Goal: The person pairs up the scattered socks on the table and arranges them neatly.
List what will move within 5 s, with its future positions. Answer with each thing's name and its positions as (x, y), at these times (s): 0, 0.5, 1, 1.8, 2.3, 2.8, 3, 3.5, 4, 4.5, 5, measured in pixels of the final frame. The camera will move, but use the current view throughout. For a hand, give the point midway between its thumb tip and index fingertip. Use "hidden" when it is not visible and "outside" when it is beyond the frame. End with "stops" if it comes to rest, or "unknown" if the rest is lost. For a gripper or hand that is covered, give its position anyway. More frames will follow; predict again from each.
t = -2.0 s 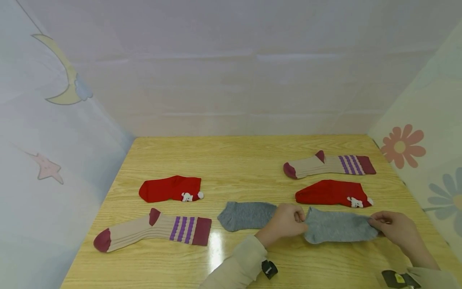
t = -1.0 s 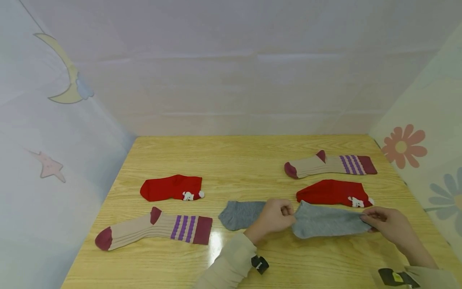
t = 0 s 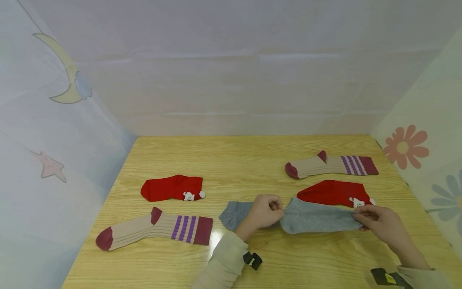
gray ankle sock: (319, 218) (313, 217) (308, 215) (301, 214) (296, 214) (291, 213) (290, 213) (286, 212) (281, 212) (278, 212) (272, 212)
left hand: (286, 215) (281, 213) (276, 212) (270, 210) (264, 210) (259, 209) (258, 209) (254, 208) (249, 208) (245, 208) (240, 207)
right hand: (358, 216) (354, 215) (349, 214) (344, 213) (339, 212) (333, 213) (332, 212) (328, 211) (323, 211) (318, 211) (312, 210)

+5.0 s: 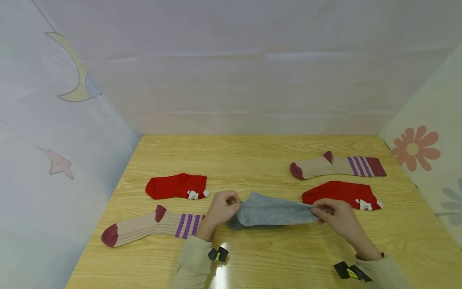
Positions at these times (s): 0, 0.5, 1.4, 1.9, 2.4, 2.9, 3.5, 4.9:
gray ankle sock: (276, 212) (271, 211) (261, 209) stops
left hand: (244, 207) (239, 207) (232, 205) (230, 206) (231, 209) (231, 213) (231, 213) (239, 216)
right hand: (317, 211) (311, 209) (299, 207) (295, 207) (292, 210) (293, 211) (293, 210) (287, 216)

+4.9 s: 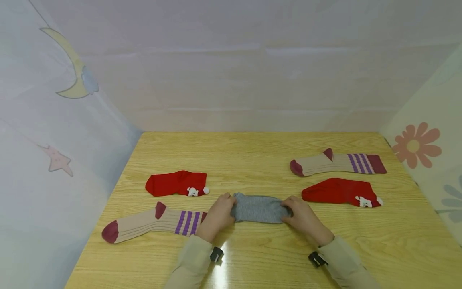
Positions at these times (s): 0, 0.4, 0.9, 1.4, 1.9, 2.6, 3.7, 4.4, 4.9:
gray ankle sock: (259, 209) (259, 206) (258, 202) (258, 200) (258, 197) (257, 192) (254, 181) (253, 177) (251, 173)
left hand: (239, 213) (239, 210) (238, 206) (236, 205) (235, 202) (234, 197) (235, 190) (235, 185) (234, 181)
right hand: (287, 214) (286, 211) (286, 206) (288, 205) (286, 203) (284, 199) (280, 190) (278, 183) (277, 181)

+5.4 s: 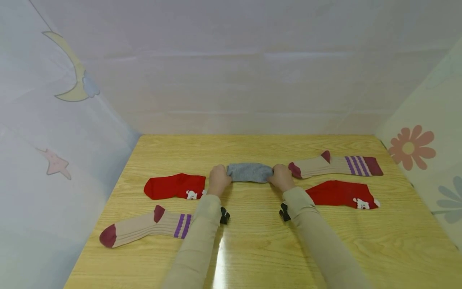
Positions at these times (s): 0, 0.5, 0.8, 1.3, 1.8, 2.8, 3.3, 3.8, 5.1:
gray ankle sock: (250, 173) (249, 169) (249, 167) (249, 164) (248, 161) (248, 157) stops
left hand: (231, 179) (230, 175) (230, 173) (230, 170) (230, 167) (230, 162) (230, 161) (230, 161) (229, 167)
right hand: (275, 179) (274, 175) (274, 174) (273, 167) (273, 163) (273, 158) (273, 158) (272, 158) (273, 167)

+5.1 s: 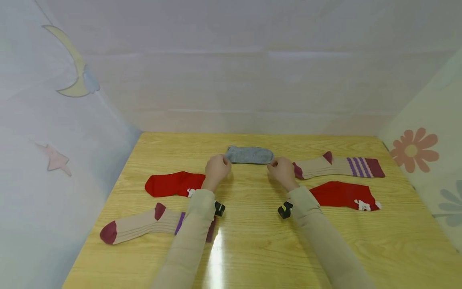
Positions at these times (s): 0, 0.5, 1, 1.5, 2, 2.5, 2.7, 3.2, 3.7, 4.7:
left hand: (230, 166) (233, 170) (233, 183) (226, 189) (219, 188) (203, 183) (194, 181) (184, 178) (169, 175) (155, 173)
right hand: (274, 167) (275, 175) (277, 184) (275, 191) (267, 190) (252, 186) (247, 185) (231, 185) (220, 185) (209, 181)

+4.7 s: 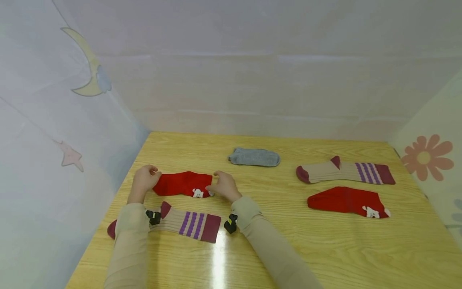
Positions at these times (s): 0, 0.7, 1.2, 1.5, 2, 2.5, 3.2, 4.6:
red sock with white bear: (183, 184) (183, 183) (184, 183) (185, 183) (186, 182) (188, 182) (189, 183) (199, 186)
left hand: (162, 172) (157, 177) (158, 181) (158, 183) (157, 181) (160, 177) (161, 175) (169, 173)
right hand: (214, 181) (212, 182) (212, 184) (212, 186) (215, 183) (217, 182) (219, 181) (229, 180)

